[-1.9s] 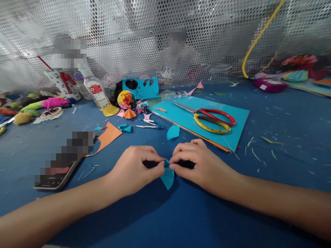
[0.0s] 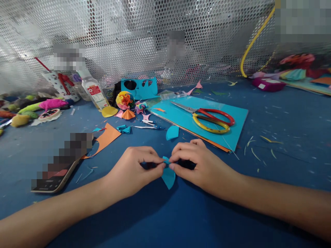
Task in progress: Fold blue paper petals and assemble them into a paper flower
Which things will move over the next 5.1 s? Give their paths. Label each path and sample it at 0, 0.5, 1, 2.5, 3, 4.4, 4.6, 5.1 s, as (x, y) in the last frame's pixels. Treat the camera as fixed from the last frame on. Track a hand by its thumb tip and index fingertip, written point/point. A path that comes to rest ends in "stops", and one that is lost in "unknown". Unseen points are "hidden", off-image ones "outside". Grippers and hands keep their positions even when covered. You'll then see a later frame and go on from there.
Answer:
left hand: (163, 165)/(168, 170) (165, 168)/(168, 171) (166, 172)/(164, 173) (164, 167)/(165, 172) (169, 172)/(162, 170) (165, 175)/(160, 176) (164, 175)/(159, 178) (163, 167)/(163, 175)
right hand: (172, 165)/(172, 168) (170, 168)/(169, 172) (170, 167)/(168, 175) (171, 165)/(171, 170) (169, 164)/(169, 172) (170, 167)/(170, 170) stops

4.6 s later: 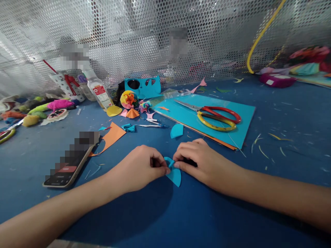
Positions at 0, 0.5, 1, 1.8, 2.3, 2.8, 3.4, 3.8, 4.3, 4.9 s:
pleated blue paper petal: (174, 172) (173, 175) (173, 178) (165, 176) (168, 183) (172, 170) (170, 189) (172, 187) stops
left hand: (170, 170)/(165, 174) (169, 163)/(169, 171) (175, 170)/(169, 170) (164, 157)/(163, 157) (166, 168)/(166, 170) (173, 162)/(174, 160) (170, 173)/(172, 177) (174, 183)/(173, 179) (174, 181)/(172, 176) (171, 181)/(171, 181)
right hand: (175, 164)/(176, 166) (176, 164)/(178, 165) (177, 162)/(178, 169) (171, 165)/(172, 170) (173, 160)/(171, 157) (176, 159)/(177, 164) (176, 171)/(173, 174) (178, 171)/(174, 173) (180, 171)/(176, 173) (180, 174)/(175, 176)

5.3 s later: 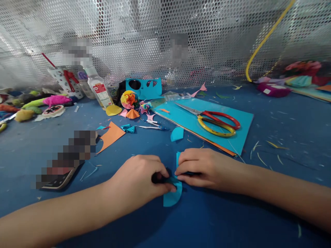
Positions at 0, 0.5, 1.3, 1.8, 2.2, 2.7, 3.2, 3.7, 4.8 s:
pleated blue paper petal: (173, 193) (174, 193) (181, 173) (181, 176) (182, 174) (184, 180) (183, 183) (183, 195) (182, 191)
left hand: (175, 189)/(169, 182) (177, 188)/(169, 183) (174, 168)/(179, 173) (175, 171)/(179, 176) (178, 169)/(184, 167) (180, 175)/(186, 176) (181, 178)/(185, 181) (185, 194)/(179, 190) (190, 202)/(175, 182)
right hand: (181, 179)/(176, 177) (180, 175)/(179, 176) (184, 169)/(179, 169) (184, 169)/(180, 171) (185, 171)/(189, 176) (186, 176)/(190, 182) (187, 179)/(189, 184) (187, 193)/(188, 198) (182, 184)/(184, 193)

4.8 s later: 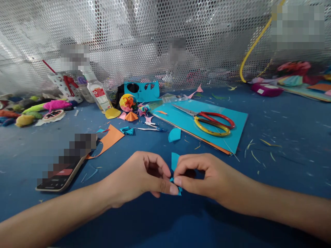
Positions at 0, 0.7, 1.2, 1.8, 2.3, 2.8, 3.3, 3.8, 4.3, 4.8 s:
pleated blue paper petal: (176, 187) (173, 181) (176, 170) (177, 171) (176, 175) (175, 181) (173, 185) (174, 181) (174, 181) (174, 170)
left hand: (182, 196)/(170, 179) (177, 178)/(172, 167) (170, 163)/(174, 162) (173, 170)/(175, 164) (173, 169)/(174, 172) (174, 180)/(171, 177) (175, 183)/(171, 177) (176, 176)/(173, 172) (176, 173)/(173, 171) (169, 170)/(173, 169)
right hand: (176, 181)/(178, 189) (177, 173)/(178, 181) (179, 157)/(179, 166) (179, 159)/(181, 167) (179, 168)/(182, 176) (177, 172)/(179, 180) (174, 171)/(175, 177) (176, 168)/(176, 176) (177, 167)/(179, 177) (177, 163)/(178, 171)

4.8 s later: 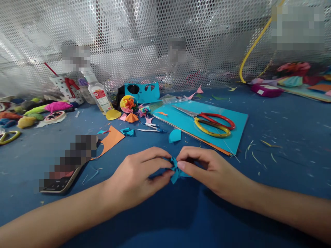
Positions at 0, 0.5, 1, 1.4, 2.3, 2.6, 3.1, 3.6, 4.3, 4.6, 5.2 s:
pleated blue paper petal: (175, 171) (175, 169) (176, 167) (177, 168) (176, 162) (174, 161) (178, 166) (177, 166) (179, 167) (178, 165) (173, 166)
left hand: (169, 171)/(174, 170) (170, 170)/(175, 170) (172, 173)/(176, 169) (171, 171)/(176, 173) (176, 170)/(173, 152) (172, 167)/(172, 155) (170, 167)/(179, 165) (171, 167)/(173, 167) (177, 179)/(179, 168) (175, 172)/(175, 159) (169, 160)/(176, 169)
right hand: (177, 165)/(179, 172) (175, 177)/(182, 179) (182, 168)/(182, 177) (181, 168)/(182, 176) (178, 169)/(180, 173) (177, 166)/(176, 170) (181, 160)/(177, 166) (180, 168)/(175, 166) (182, 163)/(178, 169) (180, 162)/(179, 169) (180, 168)/(178, 170)

